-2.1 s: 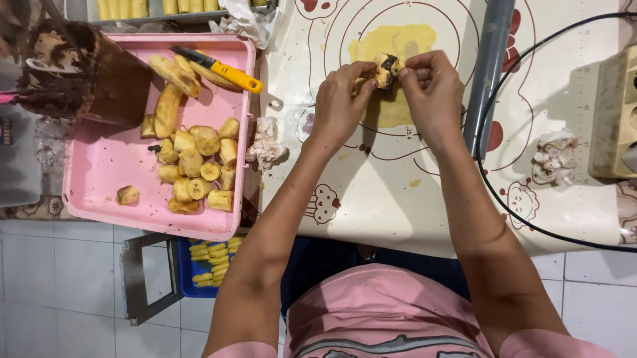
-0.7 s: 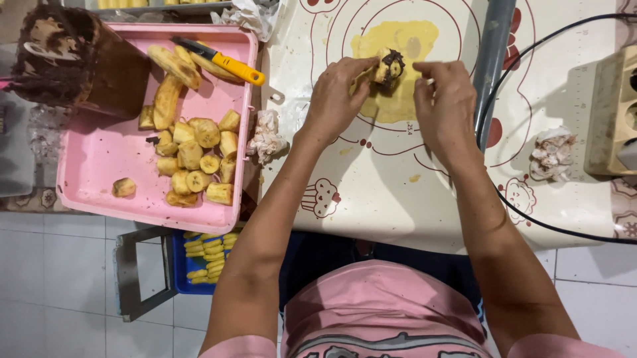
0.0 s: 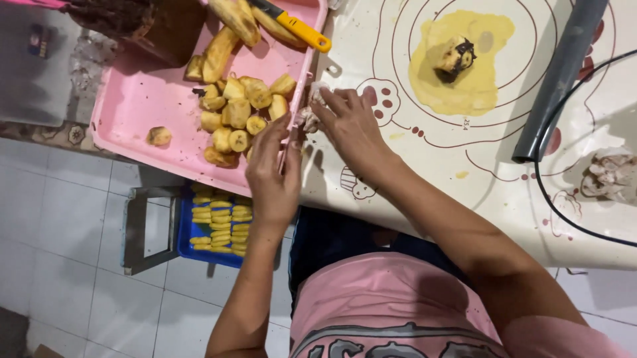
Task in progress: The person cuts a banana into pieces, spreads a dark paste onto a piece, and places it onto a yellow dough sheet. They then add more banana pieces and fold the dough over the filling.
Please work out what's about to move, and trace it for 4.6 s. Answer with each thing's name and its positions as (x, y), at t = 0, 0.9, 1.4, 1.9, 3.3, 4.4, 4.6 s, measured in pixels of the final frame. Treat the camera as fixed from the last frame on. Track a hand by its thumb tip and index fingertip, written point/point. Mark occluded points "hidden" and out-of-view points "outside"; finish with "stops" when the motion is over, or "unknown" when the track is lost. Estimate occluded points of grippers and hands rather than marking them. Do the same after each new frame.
yellow-handled knife: (286, 20) (286, 20) (286, 20) (282, 17) (499, 154) (500, 138) (506, 138)
chocolate-stained crumpled tissue: (312, 111) (349, 144) (332, 149) hidden (308, 158) stops
left hand: (289, 142)/(291, 120) (340, 145)/(345, 134) (312, 150)/(329, 146) (327, 149)/(322, 112) (506, 28)/(533, 30) (489, 49)/(499, 58) (497, 48)/(498, 57)
right hand: (320, 121)/(314, 103) (352, 160)/(353, 132) (334, 160)/(332, 152) (284, 47)/(304, 27) (498, 186)/(504, 161) (503, 166)/(505, 145) (505, 171)/(514, 144)

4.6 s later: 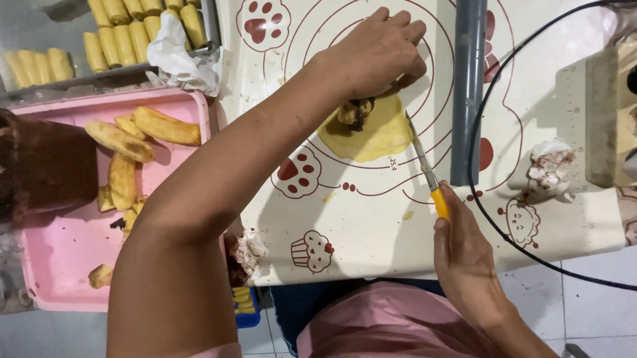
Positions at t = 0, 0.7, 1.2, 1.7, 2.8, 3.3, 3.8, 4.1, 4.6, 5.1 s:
yellow-handled knife: (432, 182) (413, 131) (304, 168) (213, 198) (380, 203) outside (403, 154) (302, 23) (304, 24) (274, 44)
large white crumpled tissue: (181, 58) (181, 58) (181, 48) (229, 101) (221, 86) (254, 128) (237, 128) stops
left hand: (396, 76)/(400, 86) (365, 45)/(368, 41) (211, 81)/(196, 65) (219, 132)/(209, 120) (281, 99)/(283, 78) (277, 150)/(276, 129) (311, 146)/(309, 130) (310, 131)/(304, 122) (320, 117)/(308, 118) (324, 113)/(302, 118)
right hand: (441, 222)/(443, 184) (426, 168)/(429, 135) (344, 188)/(333, 154) (271, 183)/(260, 162) (408, 188)/(408, 169) (550, 353)/outside unknown

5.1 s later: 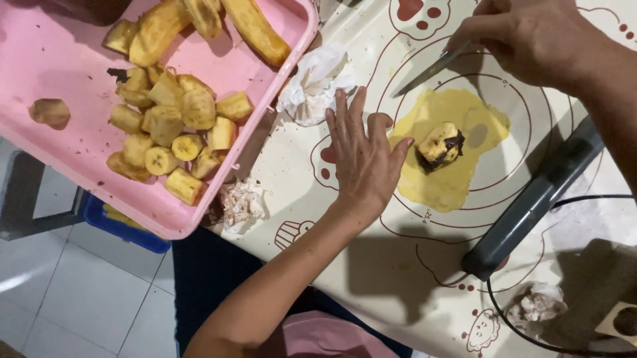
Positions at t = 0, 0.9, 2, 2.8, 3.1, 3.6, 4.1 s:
yellow dough sheet: (446, 148) (446, 148) (446, 152) (448, 153) (452, 150) (455, 151) (459, 147)
yellow-handled knife: (456, 52) (439, 73) (434, 35) stops
left hand: (410, 137)/(388, 125) (412, 137)/(385, 124) (405, 132)/(396, 132) (402, 132)/(407, 132) (415, 135)/(414, 132) (435, 147)/(426, 139) (439, 158)/(439, 147)
right hand: (487, 32)/(454, 47) (478, 50)/(441, 66) (428, 109)/(429, 96) (431, 113)/(427, 106) (443, 111)/(432, 110) (455, 108)/(441, 114) (471, 119)/(452, 116)

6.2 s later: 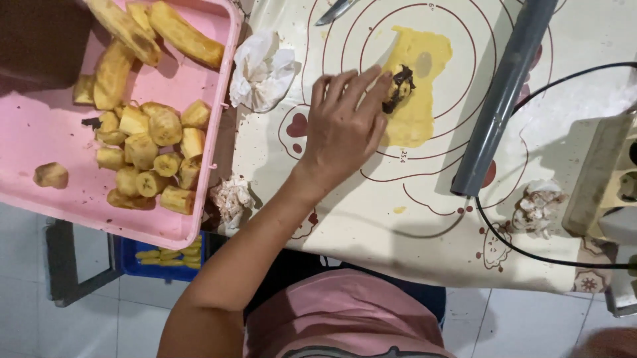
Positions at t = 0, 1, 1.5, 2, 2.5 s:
yellow dough sheet: (414, 89) (406, 102) (409, 103) (407, 104) (404, 105)
yellow-handled knife: (336, 10) (336, 10) (379, 89) (412, 150) (439, 198)
left hand: (377, 100)/(390, 72) (431, 26)/(444, 30) (430, 35)/(448, 42) (431, 25)/(451, 28) (434, 36)/(448, 44)

